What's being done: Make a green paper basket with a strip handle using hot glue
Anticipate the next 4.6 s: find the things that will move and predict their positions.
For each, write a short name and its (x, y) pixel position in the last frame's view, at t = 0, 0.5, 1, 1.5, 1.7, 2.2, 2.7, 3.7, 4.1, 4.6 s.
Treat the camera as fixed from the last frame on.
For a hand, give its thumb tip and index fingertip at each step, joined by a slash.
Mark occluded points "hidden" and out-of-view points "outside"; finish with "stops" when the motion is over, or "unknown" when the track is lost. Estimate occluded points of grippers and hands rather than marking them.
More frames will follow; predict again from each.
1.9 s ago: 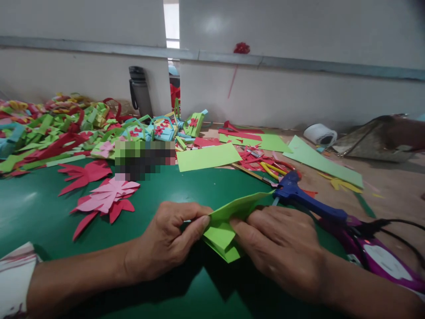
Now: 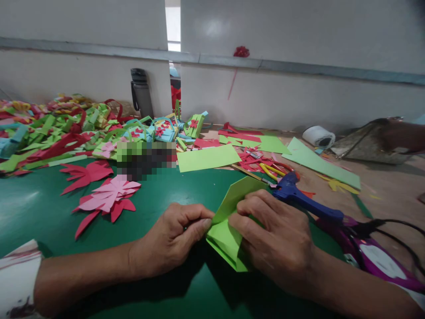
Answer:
left hand: (214, 221)/(216, 237) (219, 240)/(239, 230) (222, 235)/(243, 228) (218, 235)/(230, 235) (219, 235)/(234, 234) (222, 236)/(229, 222) (227, 237)/(229, 229) (228, 236)/(231, 240) (226, 236)/(228, 243) (223, 233)/(225, 197)
right hand: (243, 222)/(234, 232) (243, 227)/(233, 233) (241, 221)/(237, 235) (239, 222)/(226, 220) (242, 219)/(228, 222) (239, 222)/(227, 224) (241, 225)/(229, 227) (240, 224)/(231, 233) (238, 230)/(226, 238) (244, 221)/(233, 231)

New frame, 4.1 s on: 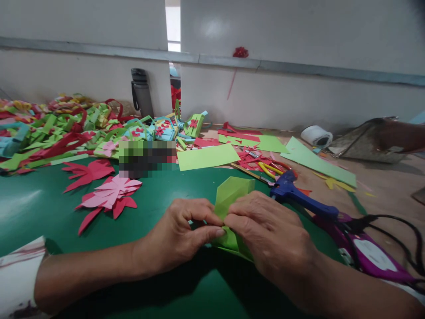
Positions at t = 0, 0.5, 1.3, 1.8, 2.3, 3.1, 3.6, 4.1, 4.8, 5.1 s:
folded green paper basket: (232, 213) (235, 215) (236, 217) (236, 218) (235, 220) (234, 220) (233, 216) (231, 211) (228, 213) (221, 198)
left hand: (225, 230)/(227, 237) (222, 228)/(224, 194) (227, 232)/(239, 207) (230, 232)/(245, 223) (228, 221)/(239, 206) (217, 226)/(236, 213) (231, 273)/(235, 211) (221, 243)/(229, 210) (209, 210)/(217, 219) (208, 201)/(210, 210)
right hand: (236, 223)/(225, 232) (242, 216)/(231, 226) (236, 220)/(232, 227) (231, 222)/(227, 226) (240, 221)/(229, 233) (244, 215)/(234, 230) (243, 215)/(236, 226) (240, 214)/(234, 224) (239, 209)/(238, 210) (220, 243)/(226, 226)

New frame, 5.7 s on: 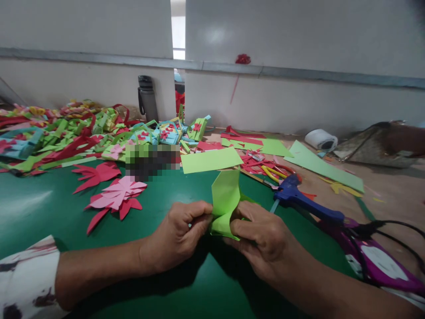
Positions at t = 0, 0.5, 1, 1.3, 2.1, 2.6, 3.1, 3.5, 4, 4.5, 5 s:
folded green paper basket: (226, 206) (228, 206) (230, 208) (231, 208) (227, 199) (230, 197) (233, 196) (234, 195) (235, 200) stops
left hand: (211, 217)/(211, 233) (219, 236)/(222, 237) (218, 233)/(223, 238) (220, 233)/(230, 236) (218, 223)/(214, 235) (215, 227)/(218, 189) (216, 225)/(219, 215) (217, 226)/(224, 220) (212, 223)/(217, 223) (212, 226)/(219, 225) (222, 231)/(230, 236)
right hand: (225, 232)/(234, 247) (226, 234)/(229, 248) (226, 238)/(222, 248) (226, 238)/(227, 253) (231, 223)/(226, 224) (233, 224)/(233, 235) (229, 230)/(227, 234) (230, 230)/(223, 233) (230, 230)/(229, 235) (227, 224)/(224, 222) (231, 230)/(218, 223)

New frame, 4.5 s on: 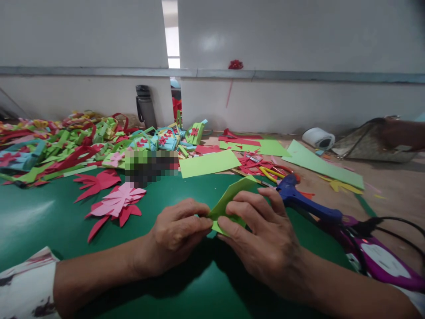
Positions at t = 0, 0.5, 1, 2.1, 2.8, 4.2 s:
left hand: (209, 229)/(215, 228) (219, 234)/(227, 238) (218, 233)/(225, 238) (220, 227)/(226, 230) (219, 230)/(226, 231) (215, 224)/(218, 231)
right hand: (223, 227)/(220, 224) (227, 232)/(215, 226) (233, 231)/(218, 232) (227, 226)/(217, 228) (230, 227)/(218, 231) (222, 221)/(227, 223)

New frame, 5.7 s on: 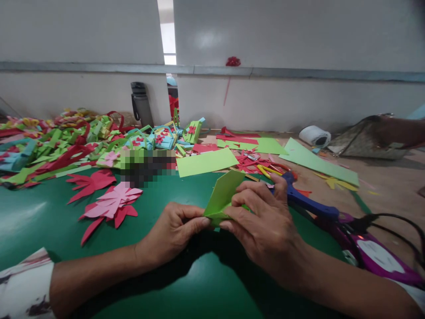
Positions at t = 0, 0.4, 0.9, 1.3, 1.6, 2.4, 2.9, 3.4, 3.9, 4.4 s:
folded green paper basket: (224, 199) (224, 200) (224, 202) (227, 212) (220, 210) (219, 206) (214, 208) (216, 215) (216, 214) (214, 202)
left hand: (211, 219)/(212, 238) (213, 226)/(215, 240) (217, 213)/(214, 232) (207, 213)/(190, 232) (201, 212)/(183, 231) (203, 209)/(199, 230) (204, 213)/(202, 221) (192, 206)/(185, 205) (193, 218)/(189, 225) (196, 217)/(188, 224)
right hand: (224, 214)/(226, 218) (225, 216)/(227, 222) (225, 253)/(217, 237) (256, 187)/(252, 160) (241, 203)/(232, 208) (234, 205)/(235, 217) (234, 210)/(229, 193) (255, 213)/(255, 219) (243, 228)/(249, 232) (240, 221)/(241, 228)

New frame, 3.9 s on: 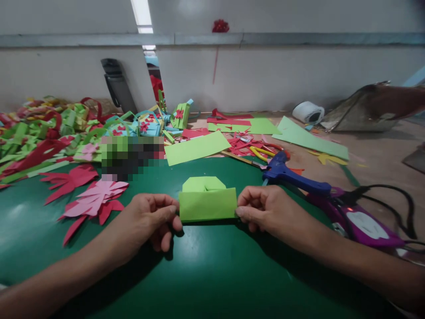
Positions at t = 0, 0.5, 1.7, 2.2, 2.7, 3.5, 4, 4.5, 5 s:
folded green paper basket: (208, 200) (204, 189) (203, 197) (208, 202) (207, 204) (203, 203) (203, 210) (204, 214) (204, 204)
left hand: (183, 207)/(180, 215) (186, 205)/(178, 214) (183, 215)/(177, 227) (175, 214)/(168, 235) (175, 232)/(173, 228) (180, 249)/(192, 250) (180, 215)/(179, 229) (179, 228)/(170, 250) (180, 202)/(161, 223)
right hand: (236, 212)/(241, 215) (233, 205)/(234, 212) (234, 210)/(243, 223) (239, 222)/(238, 206) (228, 220)/(223, 235) (234, 234)/(218, 232) (222, 263)/(211, 258) (212, 254)/(199, 251) (213, 244)/(204, 242)

